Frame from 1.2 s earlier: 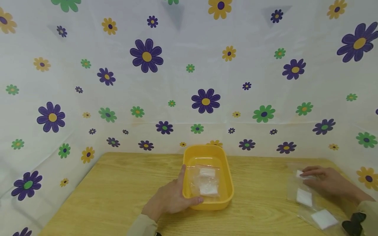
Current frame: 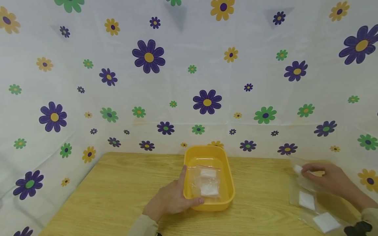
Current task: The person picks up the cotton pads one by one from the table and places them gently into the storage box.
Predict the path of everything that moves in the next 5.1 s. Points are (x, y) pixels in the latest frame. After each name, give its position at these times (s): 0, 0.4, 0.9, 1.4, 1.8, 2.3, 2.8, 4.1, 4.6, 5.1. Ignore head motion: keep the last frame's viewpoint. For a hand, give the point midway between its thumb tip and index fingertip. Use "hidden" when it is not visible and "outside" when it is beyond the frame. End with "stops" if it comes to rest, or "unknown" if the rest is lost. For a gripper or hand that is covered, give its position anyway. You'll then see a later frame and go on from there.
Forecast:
white cotton pad in clear bag: (298, 170) (290, 168) (277, 168) (265, 166) (254, 162) (241, 158) (227, 157) (210, 172) stops
right hand: (298, 172) (291, 171) (279, 171) (266, 169) (256, 165) (244, 162) (230, 161) (213, 165) (218, 164) (222, 166)

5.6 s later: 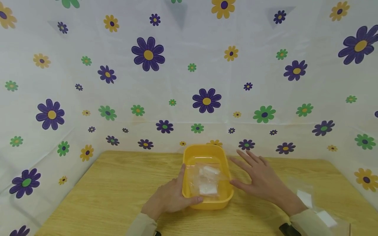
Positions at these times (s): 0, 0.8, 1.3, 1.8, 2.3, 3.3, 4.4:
right hand: (230, 167) (249, 171) (264, 175) (277, 178) (291, 179) (293, 189) (295, 187)

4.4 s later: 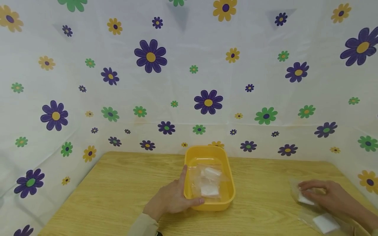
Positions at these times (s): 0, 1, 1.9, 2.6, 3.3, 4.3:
white cotton pad in clear bag: (305, 197) (280, 183) (252, 181) (230, 180) (219, 186) (216, 189)
right hand: (297, 189) (275, 177) (248, 176) (227, 174) (215, 180) (211, 186)

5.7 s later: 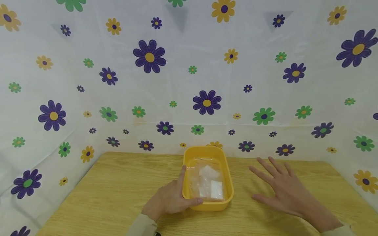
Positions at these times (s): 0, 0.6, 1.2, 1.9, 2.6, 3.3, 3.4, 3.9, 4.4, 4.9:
white cotton pad in clear bag: (322, 222) (322, 222) (322, 222) (322, 221) (307, 212) (304, 207) (303, 207) (302, 205) (296, 197) (280, 184)
right hand: (249, 179) (268, 182) (288, 189) (309, 213) (298, 204) (299, 205) (300, 205) (299, 203) (294, 194) (280, 182)

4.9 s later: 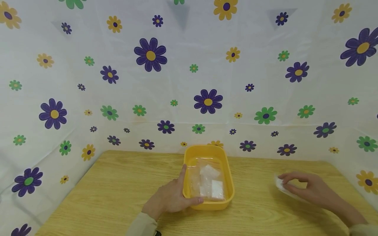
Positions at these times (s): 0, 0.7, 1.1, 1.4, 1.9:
white cotton pad in clear bag: (282, 184) (259, 171) (241, 165) (228, 164) hidden
right hand: (281, 182) (259, 171) (243, 166) (230, 164) unknown

